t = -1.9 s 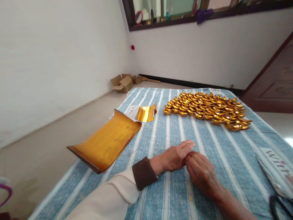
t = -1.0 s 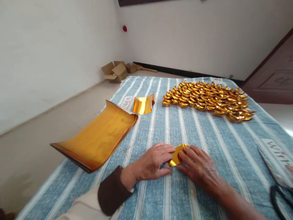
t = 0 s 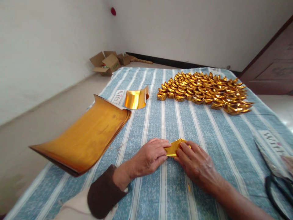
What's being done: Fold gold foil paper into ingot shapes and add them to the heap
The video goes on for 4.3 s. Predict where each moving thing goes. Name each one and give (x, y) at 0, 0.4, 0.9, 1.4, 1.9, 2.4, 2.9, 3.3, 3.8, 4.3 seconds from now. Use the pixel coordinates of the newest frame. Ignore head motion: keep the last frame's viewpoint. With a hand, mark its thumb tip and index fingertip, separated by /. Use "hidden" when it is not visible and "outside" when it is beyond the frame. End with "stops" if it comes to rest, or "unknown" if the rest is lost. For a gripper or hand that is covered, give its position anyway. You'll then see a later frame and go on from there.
left hand: (167, 157)/(168, 159) (170, 149)/(171, 151) (169, 146)/(168, 149) (169, 145)/(168, 149) (174, 164)/(176, 157) (177, 176)/(175, 158) stops
right hand: (176, 157)/(177, 153) (179, 157)/(174, 150) (182, 160)/(171, 151) (181, 159)/(171, 149) (179, 159)/(172, 149) (180, 159)/(173, 149) stops

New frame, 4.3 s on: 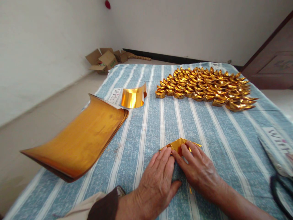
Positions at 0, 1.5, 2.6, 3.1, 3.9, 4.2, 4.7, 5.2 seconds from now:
right hand: (182, 160)/(173, 149) (183, 161)/(173, 149) (184, 162)/(174, 151) (183, 162)/(174, 151) (182, 162)/(173, 150) (182, 162)/(173, 150) (181, 162)/(172, 149) (182, 163)/(176, 155)

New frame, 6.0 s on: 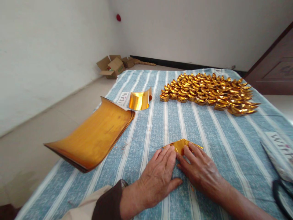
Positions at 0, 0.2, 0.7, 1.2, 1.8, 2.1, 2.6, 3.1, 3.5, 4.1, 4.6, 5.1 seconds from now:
left hand: (180, 181)/(178, 152) (180, 182)/(179, 152) (174, 183)/(176, 149) (170, 173)/(176, 148) (165, 165)/(175, 151) (168, 153)/(174, 147) (174, 152)/(175, 148) (169, 152)/(174, 143) (165, 151)/(173, 141) (161, 150)/(172, 141) (170, 147)/(171, 145) (169, 148)/(171, 147)
right hand: (180, 162)/(175, 151) (180, 162)/(176, 152) (180, 162)/(176, 152) (181, 162)/(176, 153) (181, 162)/(176, 154) (180, 161)/(176, 154) (180, 162)/(176, 154) (181, 163)/(177, 155) (181, 162)/(177, 155) (180, 162)/(176, 155) (180, 161)/(175, 154) (183, 157)/(180, 159)

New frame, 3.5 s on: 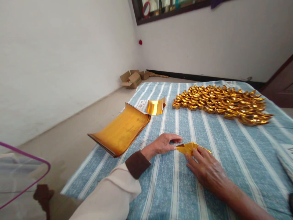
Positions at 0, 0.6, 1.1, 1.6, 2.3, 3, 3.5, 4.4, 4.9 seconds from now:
left hand: (175, 150)/(183, 141) (172, 148)/(182, 141) (180, 147)/(181, 145) (179, 148)/(181, 147) (179, 149)/(182, 150) (180, 148)/(182, 150) (182, 147)/(181, 151) (185, 149)/(182, 152) (184, 147)/(182, 153)
right hand: (190, 162)/(186, 155) (189, 161)/(185, 155) (189, 160)/(185, 153) (192, 156)/(189, 158) (199, 148)/(197, 145) (200, 149)/(200, 152) (199, 156)/(196, 162) (195, 151)/(193, 150) (196, 152)/(192, 150)

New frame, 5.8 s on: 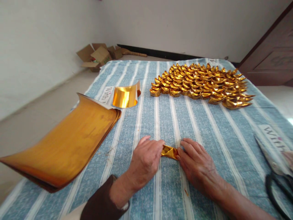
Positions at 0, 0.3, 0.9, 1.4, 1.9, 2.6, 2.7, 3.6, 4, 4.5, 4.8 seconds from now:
left hand: (161, 148)/(167, 147) (162, 150)/(169, 149) (178, 173)/(180, 160) (182, 176)/(179, 158) (177, 176)/(177, 157) (176, 182)/(178, 157) (177, 183)/(179, 156) (172, 184)/(176, 157) (167, 180)/(171, 156) (166, 178)/(169, 156) (157, 168)/(162, 153)
right hand: (181, 155)/(177, 153) (181, 154)/(177, 153) (181, 155)/(176, 153) (182, 156)/(176, 153) (180, 156)/(175, 153) (182, 158)/(176, 151) (182, 159)/(176, 152) (181, 170)/(174, 157) stops

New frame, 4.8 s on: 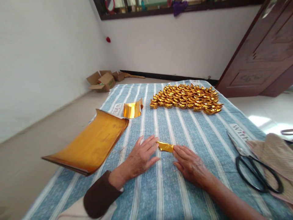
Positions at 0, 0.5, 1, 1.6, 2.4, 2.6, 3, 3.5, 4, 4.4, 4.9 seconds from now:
folded gold foil piece: (166, 147) (167, 147) (170, 146) (172, 148) (175, 148) (173, 149) (172, 151) (178, 139) (171, 149) stops
left hand: (158, 159)/(161, 148) (164, 163)/(166, 151) (173, 164)/(174, 148) (171, 164)/(173, 148) (171, 145)/(169, 147) (170, 148)/(169, 147) (170, 150)/(172, 151) (174, 138)/(175, 141) (169, 150)/(171, 150) (169, 152)/(172, 152) (170, 155)/(172, 154)
right hand: (177, 161)/(170, 152) (177, 161)/(171, 153) (177, 160)/(171, 151) (180, 160)/(175, 155) (180, 154)/(179, 159) (181, 154)/(180, 159) (183, 150)/(183, 143) (181, 142)/(178, 145) (175, 154)/(174, 158) stops

